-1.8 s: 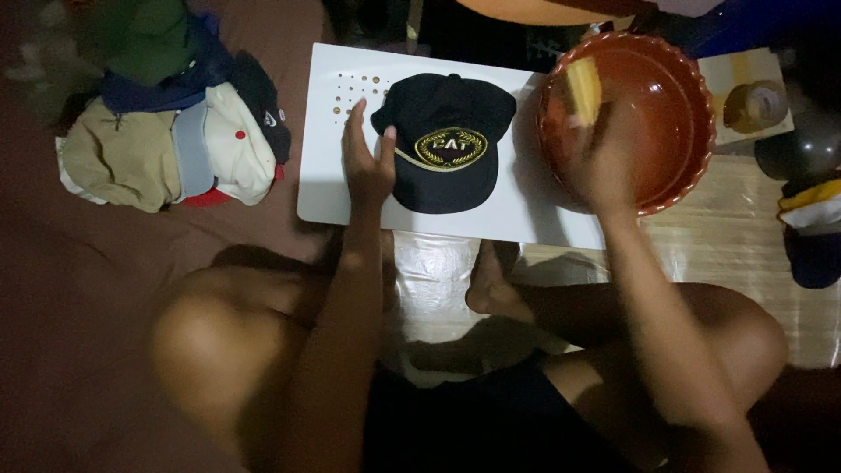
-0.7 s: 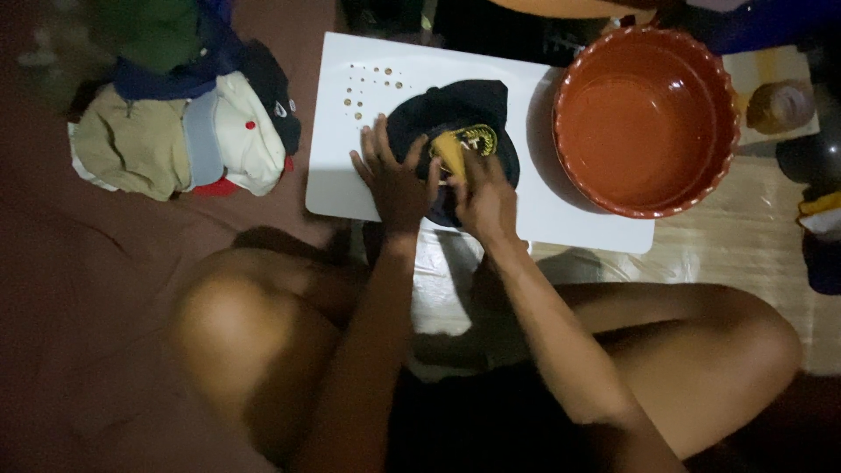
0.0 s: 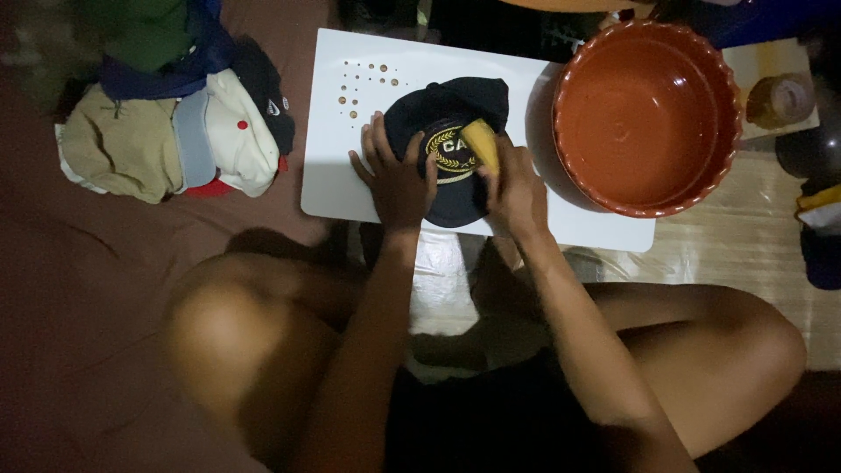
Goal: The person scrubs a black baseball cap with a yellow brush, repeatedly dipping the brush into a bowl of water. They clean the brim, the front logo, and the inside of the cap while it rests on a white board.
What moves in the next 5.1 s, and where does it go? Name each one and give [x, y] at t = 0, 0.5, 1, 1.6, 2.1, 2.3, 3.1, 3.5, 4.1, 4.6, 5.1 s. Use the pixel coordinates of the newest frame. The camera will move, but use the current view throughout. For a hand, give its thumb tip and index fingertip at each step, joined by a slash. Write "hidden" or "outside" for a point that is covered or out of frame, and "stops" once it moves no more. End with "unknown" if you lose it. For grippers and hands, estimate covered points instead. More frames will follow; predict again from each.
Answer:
black baseball cap with gold logo: [449, 147] [456, 149] [454, 148] [455, 146] [453, 148] [454, 146] [454, 148] [460, 142] [463, 141] [466, 140] [469, 136]
yellow scrub brush: [482, 146] [457, 163] [480, 152] [465, 160] [490, 146] [475, 154] [459, 170] [492, 151] [467, 157] [477, 146] [464, 139]
left hand: [432, 154]/[421, 133] [431, 153]/[421, 134] [430, 152]/[419, 132] [431, 150]/[420, 131] [430, 151]/[419, 132] [430, 150]/[420, 129] [430, 152]/[421, 133] [430, 163]/[426, 127] [431, 165]/[425, 128] [436, 163]/[419, 125] [452, 169]/[414, 123]
right hand: [482, 166]/[494, 135] [459, 186]/[470, 156] [478, 172]/[493, 145] [463, 180]/[478, 150] [479, 169]/[495, 141] [472, 176]/[487, 148] [458, 189]/[470, 158] [486, 172]/[506, 143] [461, 178]/[477, 152] [468, 170]/[489, 139] [460, 160]/[479, 130]

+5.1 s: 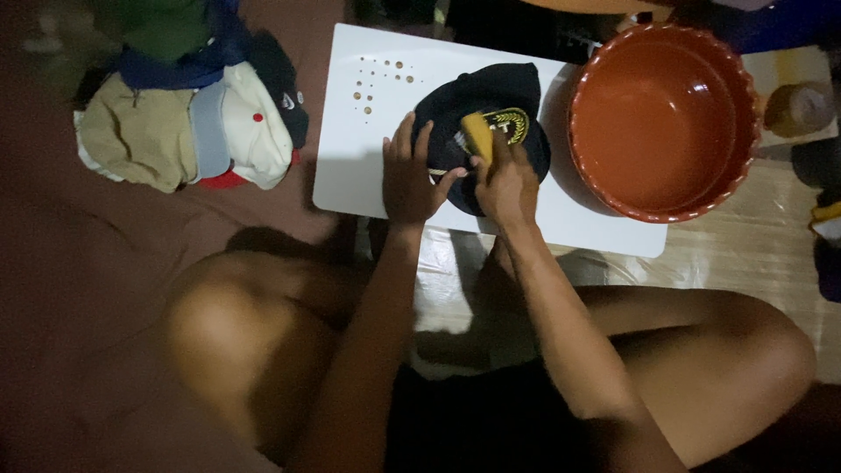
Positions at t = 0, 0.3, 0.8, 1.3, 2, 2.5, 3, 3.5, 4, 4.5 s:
black baseball cap with gold logo: [484, 135] [484, 136] [479, 137] [458, 142] [443, 151] [442, 154] [445, 140] [447, 145] stops
yellow scrub brush: [478, 138] [479, 140] [498, 140] [507, 149] [523, 145] [521, 147] [531, 150] [541, 122] [474, 152] [481, 160]
left hand: [465, 168]/[429, 121] [462, 167]/[429, 121] [457, 168]/[433, 122] [434, 163]/[437, 120] [496, 146]/[462, 127] [491, 155]/[443, 120] [454, 112]/[446, 102] [478, 150]/[459, 115] [462, 155]/[460, 114] [454, 145]/[456, 112]
right hand: [474, 159]/[494, 130] [474, 162]/[495, 135] [491, 159]/[513, 137] [497, 166]/[515, 137] [516, 160]/[535, 149] [511, 162]/[534, 150] [523, 165]/[543, 157] [531, 137]/[557, 121] [472, 172]/[486, 150] [483, 178]/[492, 151]

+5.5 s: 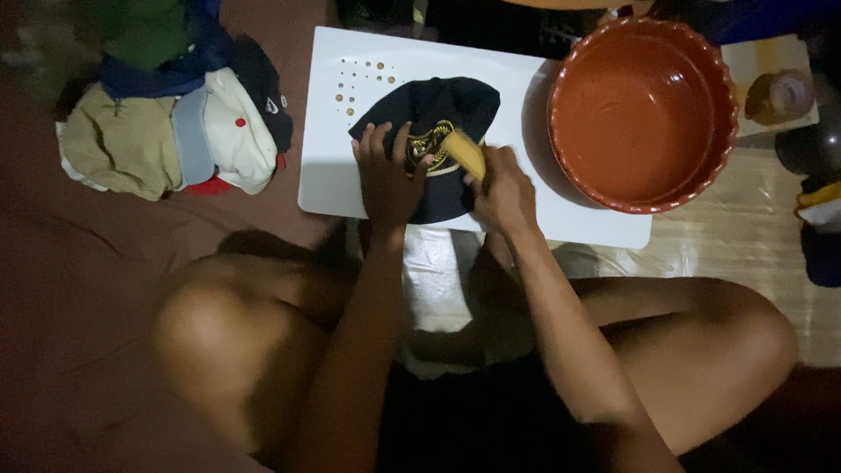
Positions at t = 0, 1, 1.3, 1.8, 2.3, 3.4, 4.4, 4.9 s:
yellow scrub brush: [464, 155] [467, 144] [456, 143] [450, 128] [440, 161] [633, 108] [656, 110] [473, 133]
left hand: [432, 155]/[408, 124] [426, 156]/[408, 144] [425, 156]/[408, 147] [419, 162]/[410, 166] [412, 168]/[406, 165] [425, 173]/[414, 171] [428, 171]/[414, 171] [425, 177]/[415, 170]
right hand: [468, 177]/[479, 151] [463, 167]/[480, 147] [453, 166]/[470, 138] [453, 151]/[465, 132] [450, 185]/[452, 156] [630, 127]/[652, 114] [638, 126]/[670, 118] [473, 154]/[501, 137]

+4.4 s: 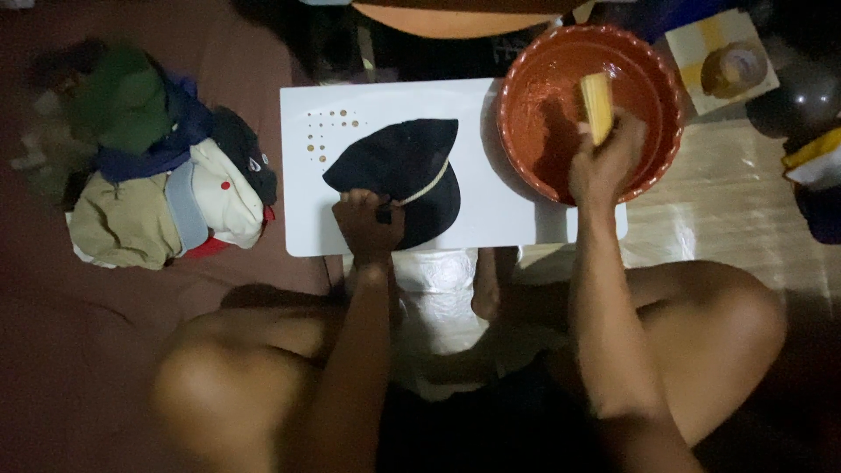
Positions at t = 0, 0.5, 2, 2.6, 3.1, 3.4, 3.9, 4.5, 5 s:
yellow scrub brush: [597, 108] [430, 159] [408, 157] [363, 171] [357, 146] [361, 133] [403, 95] [349, 160] [342, 162]
left hand: [398, 200]/[385, 202] [397, 206]/[386, 201] [384, 198]/[376, 204] [384, 190]/[343, 174] [388, 195]/[341, 174] [387, 194]/[340, 173] [378, 187]/[341, 176] [383, 187]/[350, 174] [378, 186]/[341, 175]
right hand: [584, 125]/[611, 113] [433, 178]/[455, 158] [419, 178]/[421, 153] [383, 187]/[378, 160] [388, 162]/[366, 135] [386, 149]/[373, 124] [441, 110]/[421, 83] [372, 164]/[350, 147] [358, 167]/[354, 152]

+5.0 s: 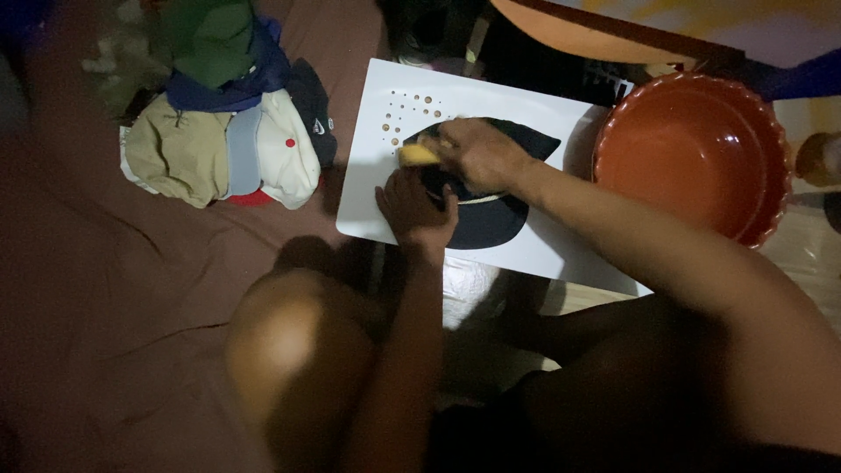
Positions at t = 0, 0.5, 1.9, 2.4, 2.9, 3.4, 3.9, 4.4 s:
yellow scrub brush: [422, 155] [445, 140] [444, 152] [453, 119] [491, 143] [490, 181] [472, 141] [471, 146]
left hand: [449, 188]/[414, 167] [449, 189]/[417, 165] [460, 192]/[420, 161] [459, 192]/[419, 162] [456, 197]/[419, 163] [458, 193]/[421, 161] [467, 189]/[422, 160] [466, 193]/[422, 160]
right hand: [437, 165]/[436, 148] [477, 165]/[462, 131] [481, 176]/[454, 140] [483, 151]/[464, 107] [518, 142]/[514, 131] [508, 188]/[489, 166] [497, 168]/[492, 136] [503, 173]/[475, 130]

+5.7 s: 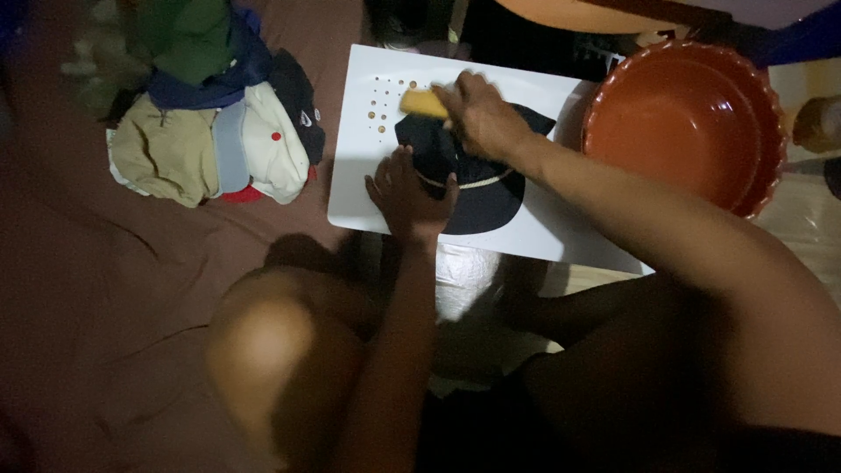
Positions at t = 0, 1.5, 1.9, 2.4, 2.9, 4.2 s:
yellow scrub brush: [426, 104] [495, 112] [487, 160] [509, 121] [493, 143] [687, 98]
left hand: [452, 176]/[408, 148] [450, 176]/[408, 147] [450, 178]/[409, 148] [452, 177]/[409, 150] [450, 179]/[412, 147] [494, 150]/[501, 137]
right hand: [449, 124]/[431, 84] [530, 108]/[494, 94] [515, 149]/[493, 140] [536, 115]/[521, 106] [525, 155]/[492, 125] [704, 115]/[703, 108]

